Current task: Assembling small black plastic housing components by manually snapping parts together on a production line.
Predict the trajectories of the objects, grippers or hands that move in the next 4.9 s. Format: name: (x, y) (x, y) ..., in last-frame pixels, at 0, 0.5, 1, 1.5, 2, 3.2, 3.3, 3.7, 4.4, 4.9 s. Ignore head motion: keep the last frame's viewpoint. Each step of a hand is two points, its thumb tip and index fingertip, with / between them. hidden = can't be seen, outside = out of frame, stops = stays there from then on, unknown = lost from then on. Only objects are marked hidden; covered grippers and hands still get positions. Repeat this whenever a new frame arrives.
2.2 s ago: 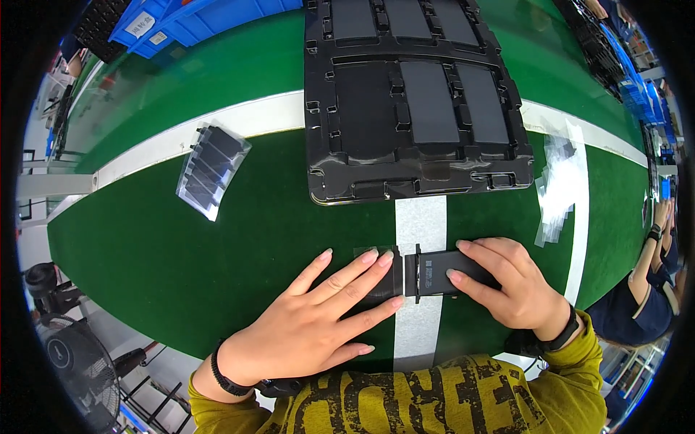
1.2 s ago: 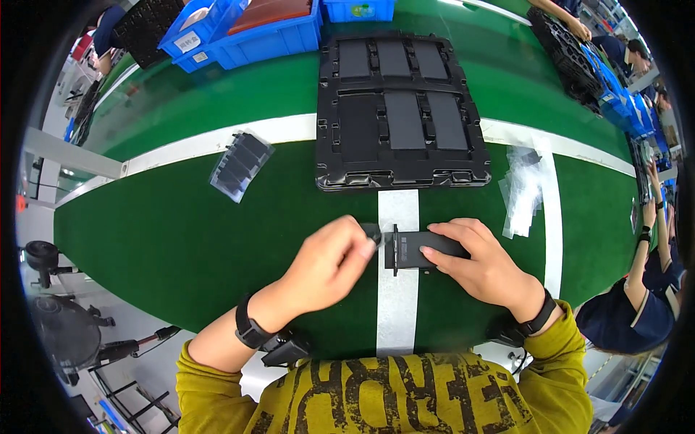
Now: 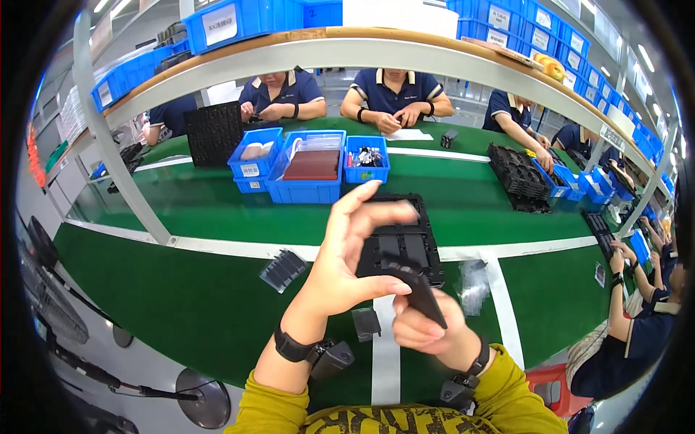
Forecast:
flat black rectangular battery: (418, 293) (381, 263) (376, 282) (380, 276) (383, 281) (405, 275) (379, 263) (373, 242) (403, 264) (402, 266)
left hand: (412, 289)/(376, 180) (385, 253)/(385, 214) (277, 233)/(398, 242) (385, 276)/(378, 236) (393, 301)/(378, 232) (408, 267)/(411, 258) (380, 251)/(382, 253) (382, 239)/(384, 219) (422, 285)/(416, 260) (417, 289)/(417, 263)
right hand: (420, 296)/(399, 309) (395, 264)/(387, 255) (389, 284)/(387, 274) (388, 283)/(398, 274) (400, 289)/(404, 276) (404, 270)/(380, 308) (395, 257)/(368, 262) (379, 283)/(384, 282) (446, 270)/(444, 264) (442, 275)/(442, 274)

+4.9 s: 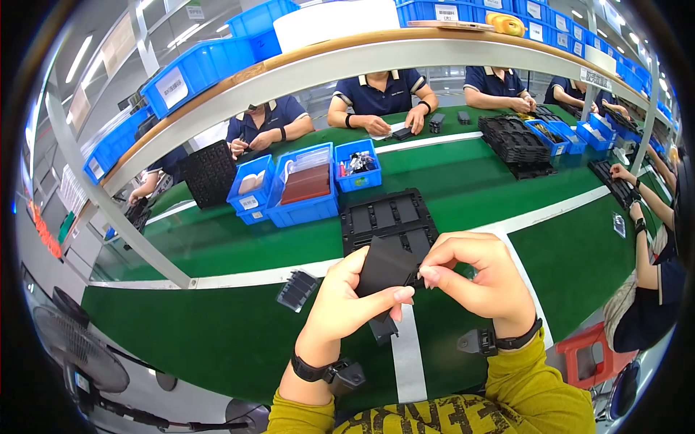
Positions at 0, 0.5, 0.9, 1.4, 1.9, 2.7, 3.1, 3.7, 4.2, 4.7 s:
flat black rectangular battery: (388, 271) (387, 284) (387, 290) (354, 308) (402, 296) (381, 275) (383, 283) (390, 286) (392, 284) (394, 293)
left hand: (408, 291)/(405, 264) (395, 310)/(401, 284) (389, 316)/(390, 300) (331, 339)/(358, 324) (364, 325)/(440, 285) (385, 274)/(392, 236) (379, 276)/(391, 232) (374, 280)/(381, 254) (387, 280)/(359, 266) (378, 293)/(386, 246)
right hand: (428, 274)/(428, 272) (418, 289)/(420, 288) (414, 301)/(417, 297) (405, 312)/(378, 266) (411, 293)/(403, 283) (387, 273)/(376, 275) (386, 277)/(384, 283) (387, 287)/(387, 282) (392, 280)/(391, 281) (394, 280)/(386, 291)

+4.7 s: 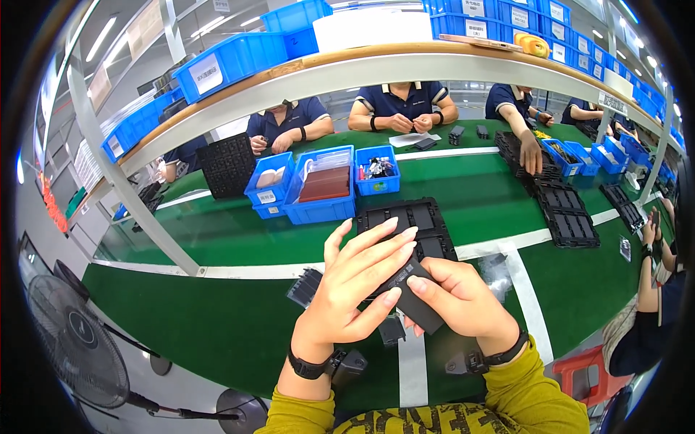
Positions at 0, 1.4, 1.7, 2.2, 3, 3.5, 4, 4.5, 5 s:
flat black rectangular battery: (414, 294) (405, 294) (381, 320) (368, 285) (386, 257) (381, 261) stops
clear film with black stickers: (392, 332) (392, 332) (392, 332) (392, 332) (396, 328) (397, 326) (403, 328) stops
left hand: (397, 293)/(410, 248) (382, 306)/(372, 242) (363, 326)/(401, 302) (377, 271)/(376, 244) (403, 344)/(390, 306) (403, 340)/(400, 306) (395, 326)/(386, 285) (397, 329)/(393, 295) (402, 328)/(396, 303)
right hand: (414, 281)/(405, 292) (401, 306)/(406, 293) (408, 300)/(369, 324) (380, 308)/(376, 301) (394, 263)/(395, 264) (404, 271)/(418, 268) (423, 314)/(432, 306) (422, 315)/(426, 313) (502, 267)/(508, 257)

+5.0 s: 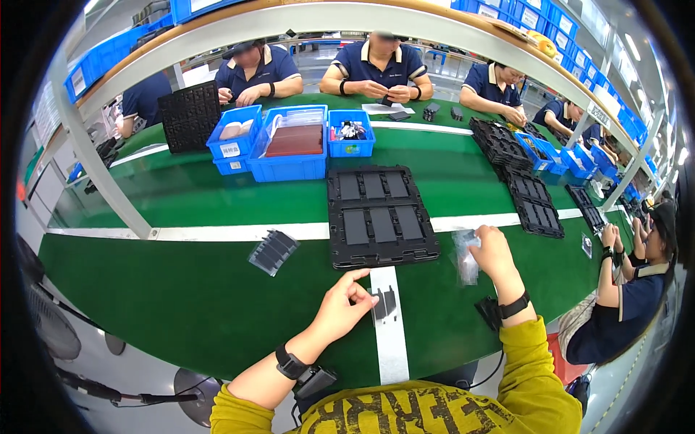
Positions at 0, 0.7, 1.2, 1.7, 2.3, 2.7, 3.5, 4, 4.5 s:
flat black rectangular battery: (382, 225) (386, 218) (387, 264) (398, 283) (394, 288) (392, 293) stops
left hand: (374, 300)/(368, 273) (377, 316)/(373, 280) (377, 251)/(388, 249) (369, 258)/(407, 260) (365, 265)/(389, 267) (373, 283)/(387, 275) (374, 285)/(393, 268) (385, 305)/(401, 270) (388, 299)/(403, 264)
right hand: (472, 243)/(479, 235) (391, 220)/(406, 221) (395, 289)/(412, 272) (395, 294)/(381, 299) (394, 305)/(386, 311) (392, 311)/(388, 318) (394, 312)/(388, 322) (397, 314)/(387, 319) (397, 313)/(386, 316)

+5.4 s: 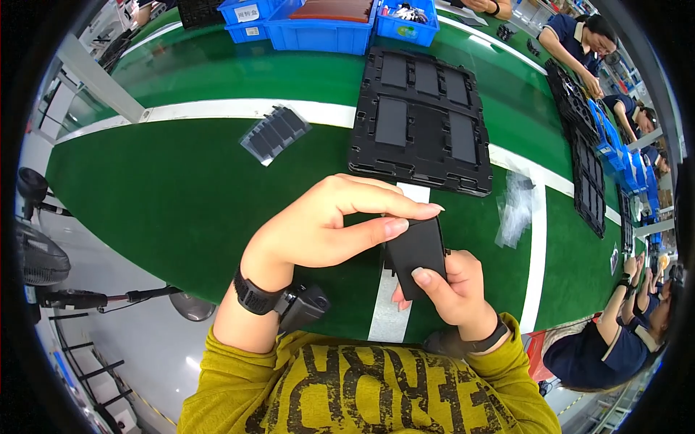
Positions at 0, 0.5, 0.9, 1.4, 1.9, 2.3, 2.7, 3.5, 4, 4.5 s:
flat black rectangular battery: (416, 255) (435, 226) (431, 230) (430, 232) (433, 230) (443, 225) (425, 241) (435, 238) (438, 238) (446, 234)
left hand: (400, 230)/(432, 210) (434, 216)/(452, 215) (436, 210)/(447, 213) (438, 219)/(446, 219) (433, 211)/(456, 214) (426, 190)/(449, 180) (405, 209)/(436, 194) (411, 189)/(463, 182) (420, 193)/(460, 190) (391, 158)/(449, 153)
right hand: (413, 274)/(407, 281) (430, 239)/(414, 230) (446, 229)/(473, 192) (445, 232)/(458, 200) (465, 249)/(432, 225) (468, 241)/(427, 214) (459, 246)/(407, 240) (466, 248)/(413, 243) (470, 248)/(417, 248) (471, 250)/(422, 241)

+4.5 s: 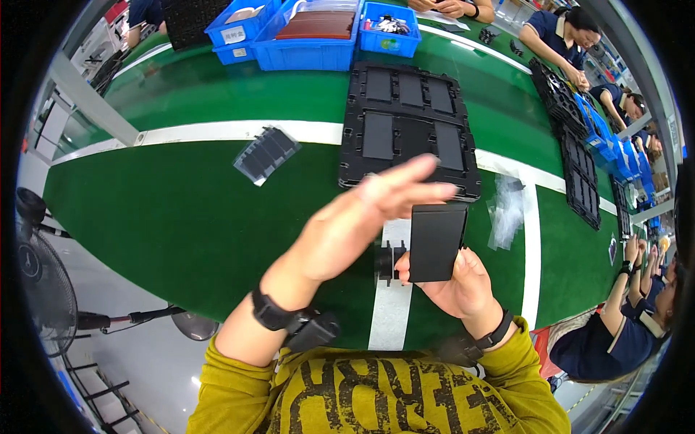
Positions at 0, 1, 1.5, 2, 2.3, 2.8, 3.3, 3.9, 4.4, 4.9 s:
flat black rectangular battery: (437, 242) (428, 272) (426, 273) (426, 273) (426, 273) (426, 273) (426, 271) (426, 263) (468, 221) (422, 211)
clear film with black stickers: (389, 264) (380, 257) (382, 257) (381, 257) (381, 256) (382, 255) (382, 254) (383, 245) (388, 263) (388, 263)
left hand: (376, 173)/(433, 163) (372, 287)/(392, 243) (372, 288)/(391, 245) unknown
right hand: (462, 255)/(414, 250) (440, 290)/(429, 266) (439, 290)/(430, 268) (439, 290)/(428, 267) (439, 290)/(429, 267) (439, 290)/(428, 267) (441, 290)/(430, 267) (441, 283)/(427, 261) (489, 247)/(446, 230) (437, 239)/(416, 233)

